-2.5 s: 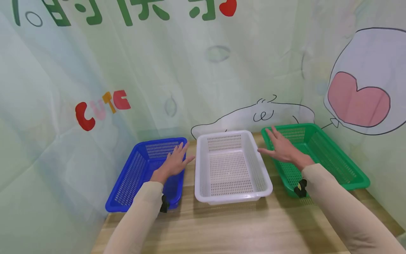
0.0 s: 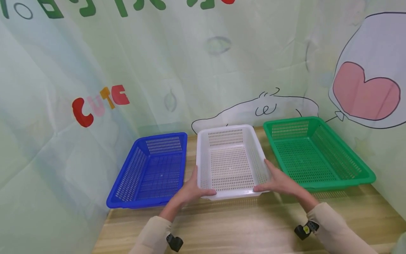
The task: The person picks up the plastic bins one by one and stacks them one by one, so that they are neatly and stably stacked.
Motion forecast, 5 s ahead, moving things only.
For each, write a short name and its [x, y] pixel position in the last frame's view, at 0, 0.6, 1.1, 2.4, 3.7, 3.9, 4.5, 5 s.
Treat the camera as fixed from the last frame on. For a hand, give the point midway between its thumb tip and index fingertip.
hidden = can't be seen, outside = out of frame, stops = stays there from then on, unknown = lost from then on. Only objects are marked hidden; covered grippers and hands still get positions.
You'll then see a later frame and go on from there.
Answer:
white plastic basket: [232, 162] [232, 162] [232, 162] [233, 157] [225, 144] [224, 142] [215, 143] [205, 144]
left hand: [202, 173] [198, 176] [198, 177] [199, 171] [191, 156] [189, 155] [179, 157] [170, 157]
right hand: [249, 171] [252, 171] [252, 172] [254, 166] [246, 151] [244, 150] [236, 151] [225, 151]

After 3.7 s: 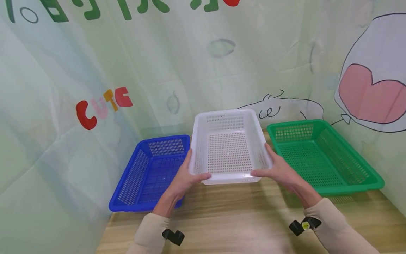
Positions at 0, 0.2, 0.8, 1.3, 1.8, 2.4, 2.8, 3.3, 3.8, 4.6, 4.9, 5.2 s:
white plastic basket: [228, 147] [227, 145] [218, 146] [207, 147] [193, 147] [184, 150] [174, 155] [164, 155] [157, 156] [151, 160] [151, 162] [153, 165]
left hand: [193, 159] [191, 158] [182, 160] [173, 160] [157, 161] [145, 164] [135, 168] [123, 170] [114, 173] [107, 175] [105, 178] [109, 180]
right hand: [249, 154] [248, 154] [240, 154] [228, 154] [212, 155] [197, 158] [187, 162] [176, 164] [172, 164] [166, 167] [166, 167] [167, 170]

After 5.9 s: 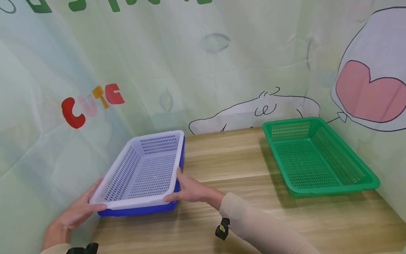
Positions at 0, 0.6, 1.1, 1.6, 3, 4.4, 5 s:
white plastic basket: [146, 171] [148, 175] [150, 175] [150, 175] [173, 172] [200, 167] [208, 166]
blue plastic basket: [140, 211] [140, 211] [140, 211] [144, 212] [169, 211] [201, 205] [210, 203]
left hand: [102, 188] [104, 193] [106, 195] [106, 196] [131, 194] [162, 186] [168, 185]
right hand: [159, 178] [163, 182] [165, 186] [167, 186] [197, 177] [227, 174] [234, 173]

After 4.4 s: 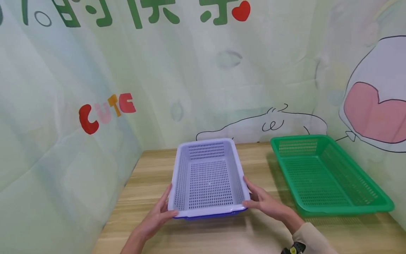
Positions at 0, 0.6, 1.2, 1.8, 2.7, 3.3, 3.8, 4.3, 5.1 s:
white plastic basket: [208, 178] [216, 177] [221, 177] [225, 176] [230, 175] stops
blue plastic basket: [210, 216] [219, 215] [224, 214] [228, 214] [235, 212] stops
left hand: [168, 195] [176, 194] [181, 191] [184, 191] [189, 189] [190, 189] [189, 184] [191, 180] [201, 173]
right hand: [235, 186] [242, 185] [248, 187] [252, 187] [258, 187] [260, 187] [261, 183] [262, 179] [277, 172]

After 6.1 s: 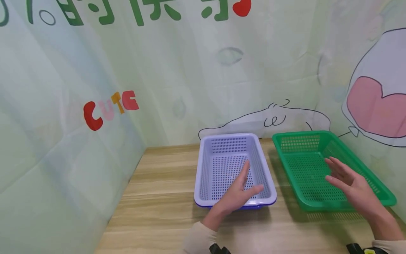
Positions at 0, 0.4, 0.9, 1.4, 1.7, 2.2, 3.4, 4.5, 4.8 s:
green plastic basket: [328, 170] [328, 170] [328, 170] [328, 170] [328, 170] [328, 170] [328, 168] [330, 163] [331, 162]
left hand: [246, 169] [264, 174] [282, 180] [287, 182] [290, 183] [294, 187] [295, 187] [291, 181] [288, 177]
right hand: [319, 166] [342, 168] [366, 174] [374, 177] [376, 181] [373, 184] [371, 186] unknown

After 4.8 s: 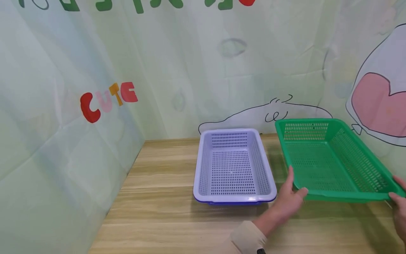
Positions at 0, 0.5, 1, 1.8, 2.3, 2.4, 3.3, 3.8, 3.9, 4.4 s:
green plastic basket: [334, 160] [335, 153] [323, 150] [303, 146] [287, 146] [284, 146] [262, 144] [253, 144] [251, 144] [244, 145]
left hand: [289, 174] [284, 167] [272, 162] [256, 159] [241, 158] [237, 157] [213, 157] [204, 159] [202, 159] [201, 161]
right hand: [380, 181] [384, 176] [371, 170] [349, 165] [328, 164] [323, 164] [301, 164] [288, 162] [286, 162] [277, 164]

